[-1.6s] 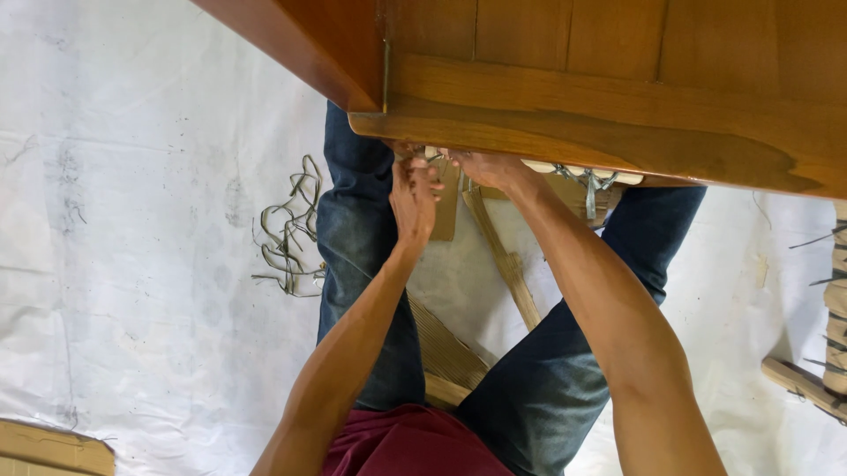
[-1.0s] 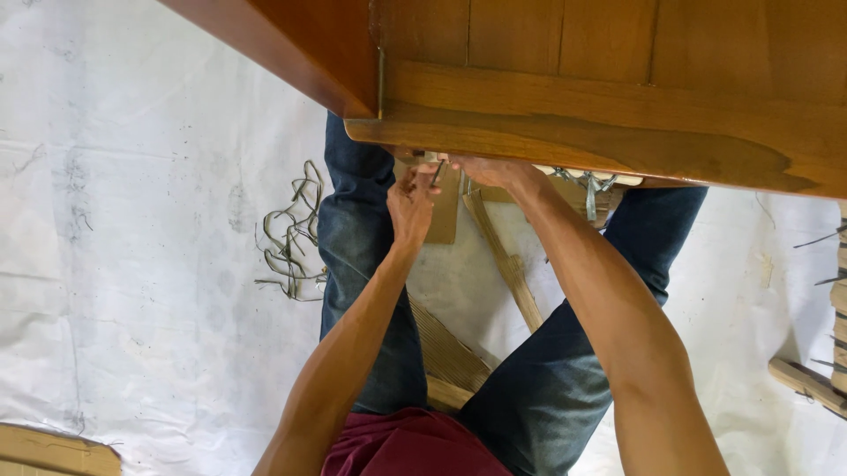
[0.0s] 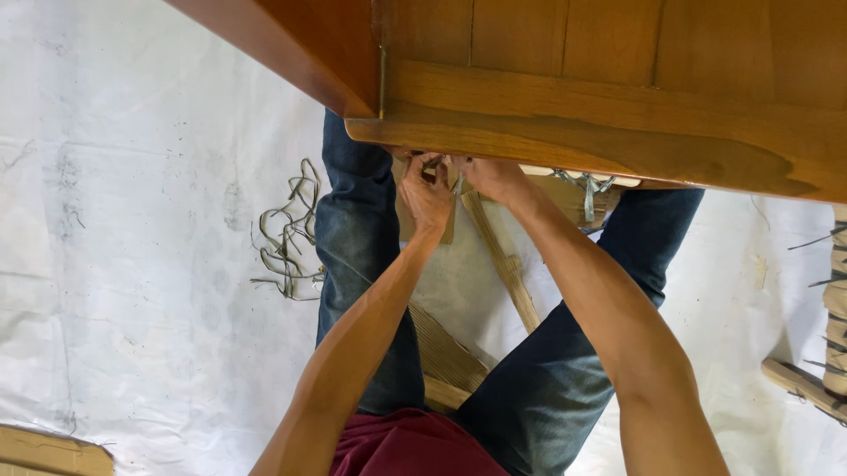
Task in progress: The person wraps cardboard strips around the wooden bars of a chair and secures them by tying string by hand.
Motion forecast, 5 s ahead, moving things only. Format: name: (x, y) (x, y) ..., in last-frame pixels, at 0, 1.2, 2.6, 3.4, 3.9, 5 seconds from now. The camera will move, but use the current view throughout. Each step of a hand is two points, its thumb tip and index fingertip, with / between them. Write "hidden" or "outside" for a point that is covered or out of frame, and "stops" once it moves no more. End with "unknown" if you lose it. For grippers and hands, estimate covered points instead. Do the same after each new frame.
left hand: (443, 165)/(439, 155) (440, 161)/(437, 158) (438, 164)/(434, 161) (441, 163)/(437, 163) (431, 174)/(427, 164) (420, 175)/(418, 174)
right hand: (453, 149)/(455, 143) (450, 159)/(454, 154) (455, 162)/(451, 148) (452, 163)/(451, 151) (462, 160)/(460, 148) (457, 164)/(463, 160)

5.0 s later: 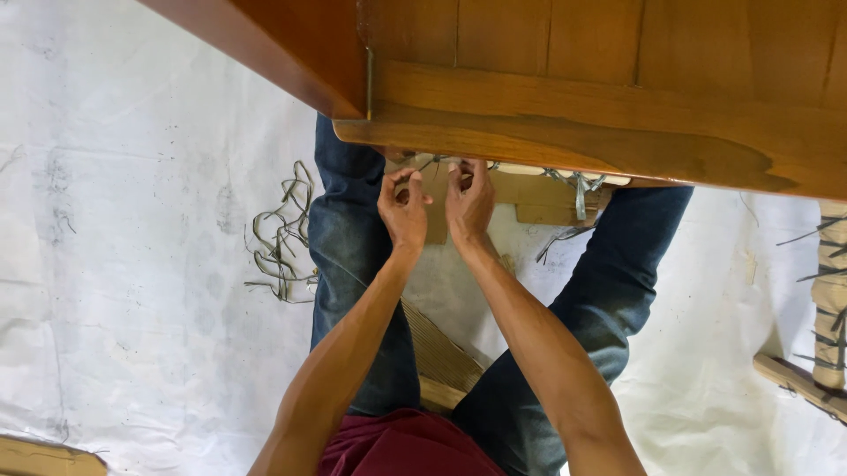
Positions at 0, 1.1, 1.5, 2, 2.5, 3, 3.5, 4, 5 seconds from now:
left hand: (418, 175)/(415, 174) (442, 168)/(431, 153) (432, 169)/(430, 168) (422, 181)/(420, 180) (404, 171)/(409, 167) (441, 164)/(436, 172) (438, 172)/(436, 179) (438, 173)/(438, 176) (421, 160)/(424, 166)
right hand: (454, 163)/(461, 159) (447, 149)/(454, 137) (456, 145)/(457, 140) (468, 144)/(466, 142) (467, 142)/(466, 143) (468, 152)/(466, 142) (456, 139)/(461, 135) (446, 159)/(452, 155) (444, 161)/(444, 156)

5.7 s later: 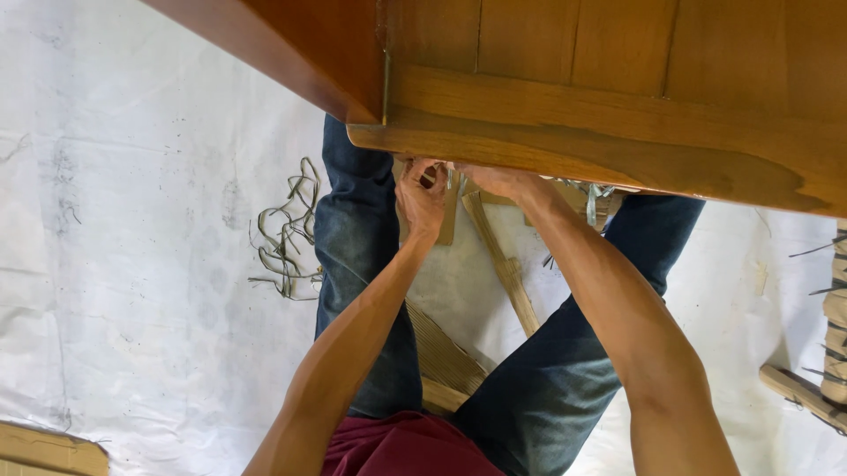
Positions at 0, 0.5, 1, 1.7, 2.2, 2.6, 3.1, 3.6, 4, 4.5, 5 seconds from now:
short grey string: (449, 167) (449, 171) (455, 172) (455, 171) (453, 170) (450, 159) (458, 104) stops
left hand: (442, 166)/(438, 159) (441, 154)/(434, 159) (445, 159)/(436, 169) (449, 160)/(440, 159) (441, 159)/(447, 167) (433, 163)/(439, 166) (443, 178)/(449, 180) (440, 227)/(447, 233) (450, 230)/(458, 238) stops
right hand: (451, 161)/(460, 152) (455, 155)/(457, 152) (461, 157)/(460, 149) (455, 162)/(456, 149) (468, 171)/(443, 152) (466, 157)/(469, 155) (504, 210)/(489, 216) (498, 238)/(486, 242) stops

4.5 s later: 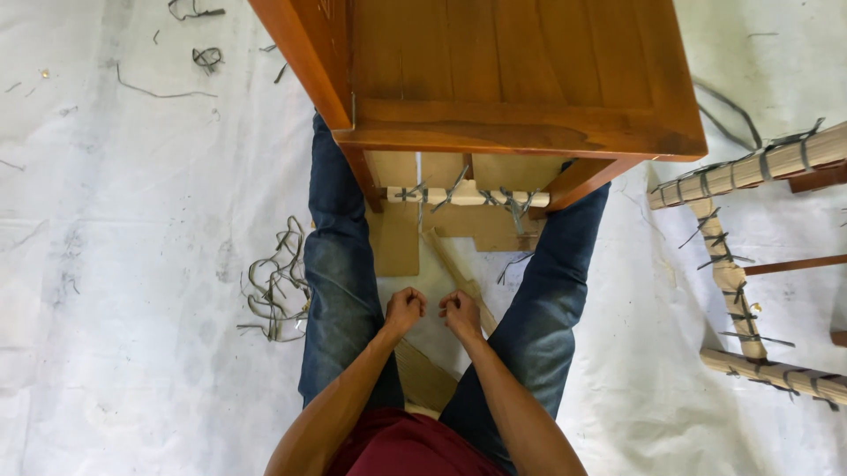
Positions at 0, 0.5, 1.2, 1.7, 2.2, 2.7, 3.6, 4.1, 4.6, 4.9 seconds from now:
narrow folded cardboard strip: (462, 282) (462, 282) (448, 282) (430, 296) (457, 263) stops
tapered corrugated cardboard piece: (423, 374) (423, 374) (423, 374) (423, 374) (423, 374) (411, 263) (412, 263) (440, 270) (418, 255) (345, 178)
left hand: (417, 298)/(423, 303) (416, 299)/(423, 301) (425, 301)/(428, 306) (420, 297)/(412, 286) (405, 284)/(392, 275) (392, 272)/(388, 252) (424, 289)/(418, 272) (425, 286)/(419, 269) (399, 273)/(398, 265) (348, 201)/(331, 183)
right hand: (450, 300)/(443, 302) (451, 299)/(443, 300) (454, 313)/(459, 300) (449, 302)/(451, 291) (421, 311)/(427, 293) (455, 286)/(456, 283) (435, 289)/(443, 279) (451, 293)/(450, 282) (448, 281)/(450, 273) (396, 201)/(404, 200)

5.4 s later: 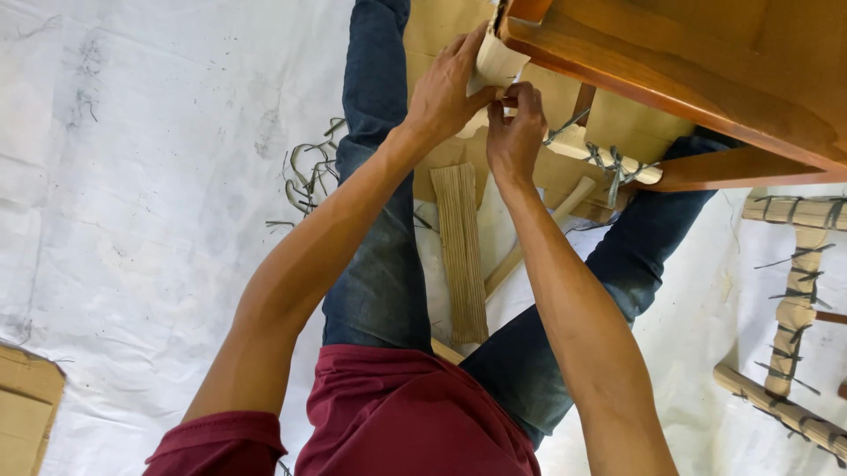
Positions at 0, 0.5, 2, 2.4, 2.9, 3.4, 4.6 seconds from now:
tapered corrugated cardboard piece: (490, 73) (488, 72) (449, 215) (432, 199) (437, 233) stops
long corrugated cardboard piece: (461, 251) (461, 251) (591, 252) (579, 242) (539, 236) (473, 128) (491, 49)
left hand: (498, 89)/(485, 16) (504, 78)/(481, 18) (466, 220)/(452, 194) (442, 195)/(433, 169) (462, 226)/(436, 184) (447, 125)/(465, 91) (519, 76)/outside
right hand: (494, 100)/(503, 94) (491, 134)/(497, 127) (546, 236)/(524, 247) (540, 236)/(521, 239) (499, 234)/(481, 238) (479, 156)/(481, 132) (456, 98)/(478, 64)

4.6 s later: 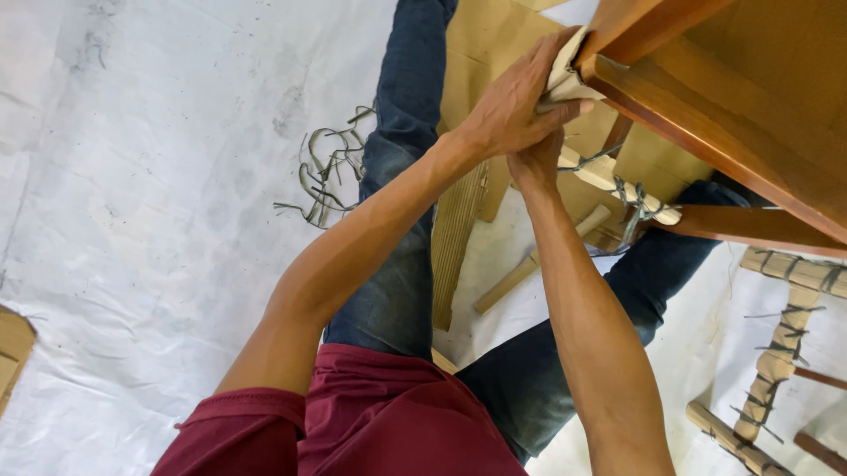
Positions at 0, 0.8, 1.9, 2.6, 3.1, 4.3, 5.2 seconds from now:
wooden chair: (728, 99) (756, 132) (729, 102) stops
long corrugated cardboard piece: (565, 82) (569, 97) (579, 131) (573, 135) (576, 143) (605, 151) (600, 140)
grey string length: hidden hidden hidden (317, 156) (260, 128) (583, 192) (584, 160)
left hand: (581, 111)/(576, 25) (587, 110)/(589, 59) (538, 176)/(537, 112) (309, 158)/(302, 155) (250, 107)/(247, 102) (585, 202)/(581, 192) (599, 157)/(600, 103)
right hand: (502, 114)/(530, 84) outside (585, 136)/(658, 139) (589, 143)/(631, 124) (594, 156)/(603, 160) (600, 199)/(580, 211) (621, 153)/(638, 131)

